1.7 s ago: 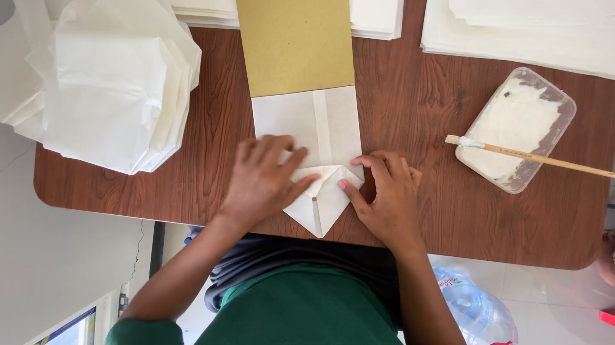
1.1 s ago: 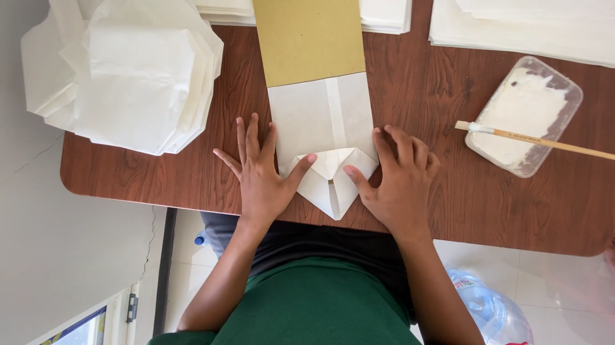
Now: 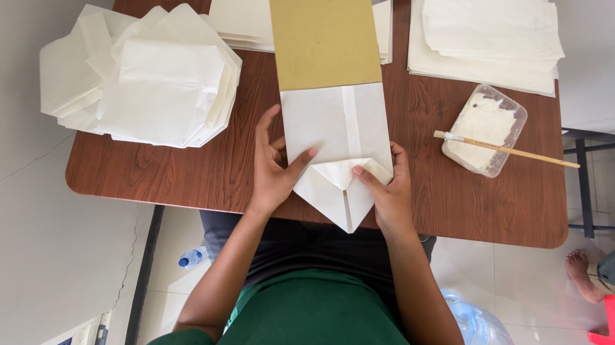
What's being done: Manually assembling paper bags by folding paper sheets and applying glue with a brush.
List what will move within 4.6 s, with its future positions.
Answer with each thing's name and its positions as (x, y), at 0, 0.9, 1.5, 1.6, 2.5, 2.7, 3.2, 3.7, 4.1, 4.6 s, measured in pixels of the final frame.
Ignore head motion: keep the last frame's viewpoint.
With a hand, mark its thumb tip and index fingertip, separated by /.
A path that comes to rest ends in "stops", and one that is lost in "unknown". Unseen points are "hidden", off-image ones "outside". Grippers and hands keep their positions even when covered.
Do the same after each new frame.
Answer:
white paper bag: (337, 151) (340, 97) (328, 100) (328, 101) (330, 100) (331, 100) (337, 90) stops
yellow cardboard template: (327, 46) (350, 11) (342, 15) (343, 17) (345, 22) (343, 20) (338, 22) (327, 38) (327, 37) (331, 41)
wooden glue brush: (506, 149) (506, 149) (537, 138) (562, 149) (596, 181) (601, 175) (550, 171) (424, 141) (387, 162) (396, 163)
left hand: (313, 149)/(273, 102) (326, 111)/(323, 81) (317, 121)/(320, 91) (316, 120)/(322, 92) (323, 113)/(324, 91) (323, 113)/(325, 93) (330, 121)/(349, 109) (328, 129)/(348, 110) stops
right hand: (353, 170)/(382, 142) (542, 166)/(516, 171) (570, 131)/(558, 137) (589, 145)/(577, 145) outside outside outside/(610, 189) (477, 142)/(461, 140) (418, 170)/(411, 169) (409, 162)/(408, 171)

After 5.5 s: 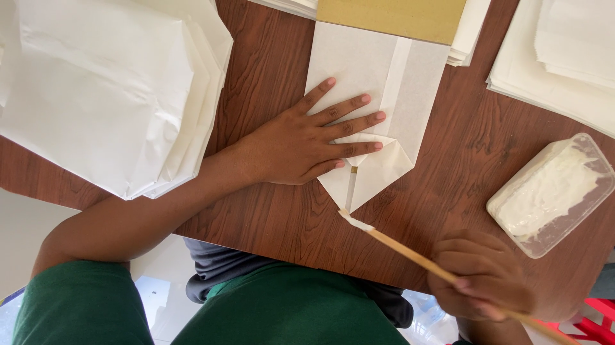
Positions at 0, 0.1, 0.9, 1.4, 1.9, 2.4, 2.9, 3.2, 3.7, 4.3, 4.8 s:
wooden glue brush: (454, 280) (485, 263) (442, 279) (455, 276) (456, 289) (490, 290) (477, 284) (484, 291) (486, 299) (456, 277) (481, 271)
left hand: (347, 163)/(383, 144) (347, 162)/(383, 144) (347, 163)/(382, 144) (348, 163)/(384, 145) (348, 163)/(385, 145) (348, 163)/(385, 145) (349, 162)/(385, 145) (348, 162)/(384, 146) (349, 163)/(386, 145) (346, 161)/(381, 131) (340, 136)/(371, 100)
right hand: (493, 304)/(472, 284) (528, 286)/(513, 279) (466, 314)/(465, 298) (469, 284)/(456, 279) (460, 292)/(454, 285) (502, 305)/(485, 285) (481, 290)/(460, 271) (488, 297)/(472, 281) (473, 293)/(452, 273) (471, 301)/(451, 274) (469, 268)/(440, 249)

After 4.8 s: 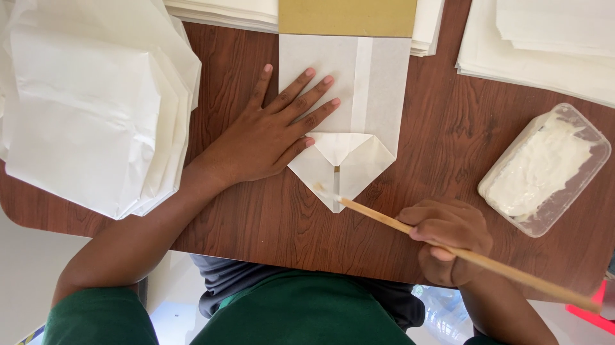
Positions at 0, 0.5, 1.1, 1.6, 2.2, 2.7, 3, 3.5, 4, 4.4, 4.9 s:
white paper bag: (342, 117) (343, 117) (342, 118) (341, 117) (340, 125) (335, 132) (338, 133) (325, 128) (333, 136) (332, 136) (333, 129)
yellow cardboard template: (347, 18) (347, 18) (348, 19) (347, 16) outside outside outside outside (344, 39) (341, 53) (337, 30)
wooden glue brush: (459, 252) (472, 259) (465, 261) (478, 260) (521, 226) outside (601, 235) (553, 205) (547, 204) stops
left hand: (315, 138)/(338, 101) (315, 138)/(337, 101) (314, 139)/(338, 101) (314, 139)/(337, 99) (312, 141)/(335, 96) (327, 169)/(335, 109) (327, 181)/(338, 122) (312, 164)/(316, 127) (320, 163)/(322, 124) (328, 173)/(330, 122) (324, 169)/(323, 131)
right hand: (444, 250)/(421, 236) (475, 266)/(452, 252) (452, 257)/(429, 241) (473, 268)/(451, 252) (555, 231)/(552, 216) outside outside (587, 217)/outside (582, 273)/(586, 272) (365, 248)/(356, 246) (328, 223)/(325, 229)

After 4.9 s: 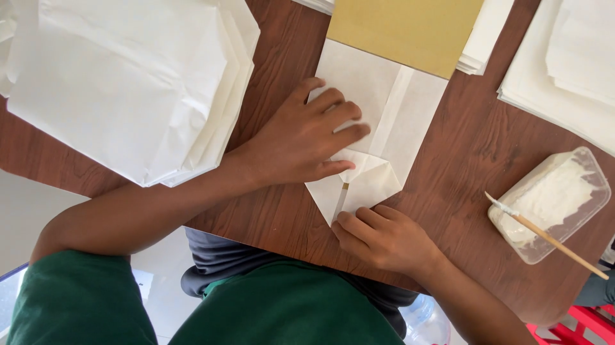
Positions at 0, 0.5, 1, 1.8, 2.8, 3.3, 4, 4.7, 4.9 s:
white paper bag: (370, 129) (374, 131) (391, 145) (387, 126) (380, 109) (376, 109) stops
yellow cardboard template: (402, 31) (404, 33) (431, 16) (433, 3) (421, 4) (415, 8) (410, 14) stops
left hand: (349, 167)/(362, 130) (334, 208)/(340, 185) (365, 206)/(355, 213) (360, 194)/(343, 197) (353, 188)/(337, 172) (355, 171)/(347, 166) (353, 158)/(344, 159) (356, 150)/(370, 139) (356, 151)/(372, 137)
right hand: (345, 222)/(342, 227) (362, 210)/(363, 209) (407, 225)/(409, 224) (397, 198)/(395, 191) (379, 182)/(376, 183) (374, 174)/(375, 175) (372, 167)/(373, 169) (370, 170)/(387, 155) (369, 175)/(386, 155)

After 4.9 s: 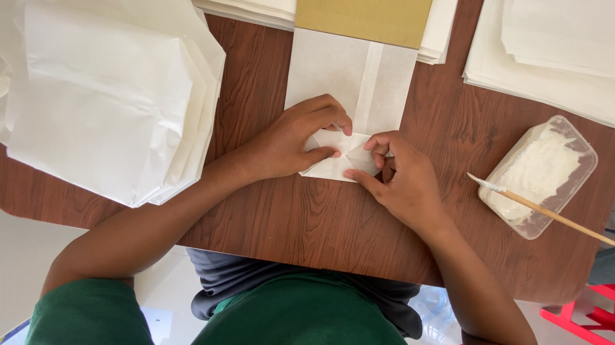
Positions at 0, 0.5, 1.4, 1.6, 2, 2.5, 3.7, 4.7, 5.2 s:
white paper bag: (348, 105) (346, 108) (348, 106) (347, 106) (348, 108) (346, 112) (285, 301) outside (107, 301)
yellow cardboard template: (362, 20) (361, 20) (364, 20) (365, 17) (368, 16) (374, 14) (46, 266) outside outside
left hand: (338, 150)/(349, 135) (336, 152)/(347, 138) (328, 164)/(338, 157) (330, 159)/(353, 148) (336, 192)/(333, 178) (320, 187)/(330, 180) (161, 302)/(147, 309) outside outside
right hand: (356, 172)/(368, 150) (372, 183)/(372, 159) (364, 170)/(378, 143) (365, 168)/(362, 147) (362, 178)/(357, 183) (402, 148)/(409, 131) outside/(381, 306) outside (186, 344)/(198, 320)

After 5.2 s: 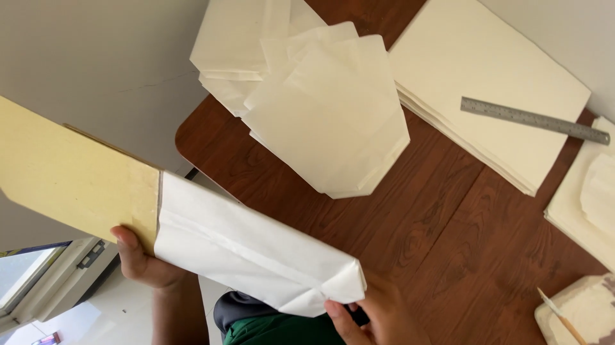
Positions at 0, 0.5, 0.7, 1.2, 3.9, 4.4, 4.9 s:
white paper bag: (258, 245) (375, 194) (387, 145) (362, 115) stops
yellow cardboard template: (85, 182) (85, 194) (116, 211) (128, 228) hidden (607, 340) outside
white paper sheet: (488, 91) (488, 91) (488, 91) (488, 91) (561, 104) (562, 107) (565, 108)
left hand: (116, 228)/(117, 184) outside (59, 228)/(51, 187) (84, 269)/(39, 224) (595, 87)/(591, 96) (592, 149)/(608, 132) outside
right hand: (328, 304)/(325, 293) (430, 262)/(420, 269) (420, 217)/(408, 233) (360, 221)/(351, 232) unknown

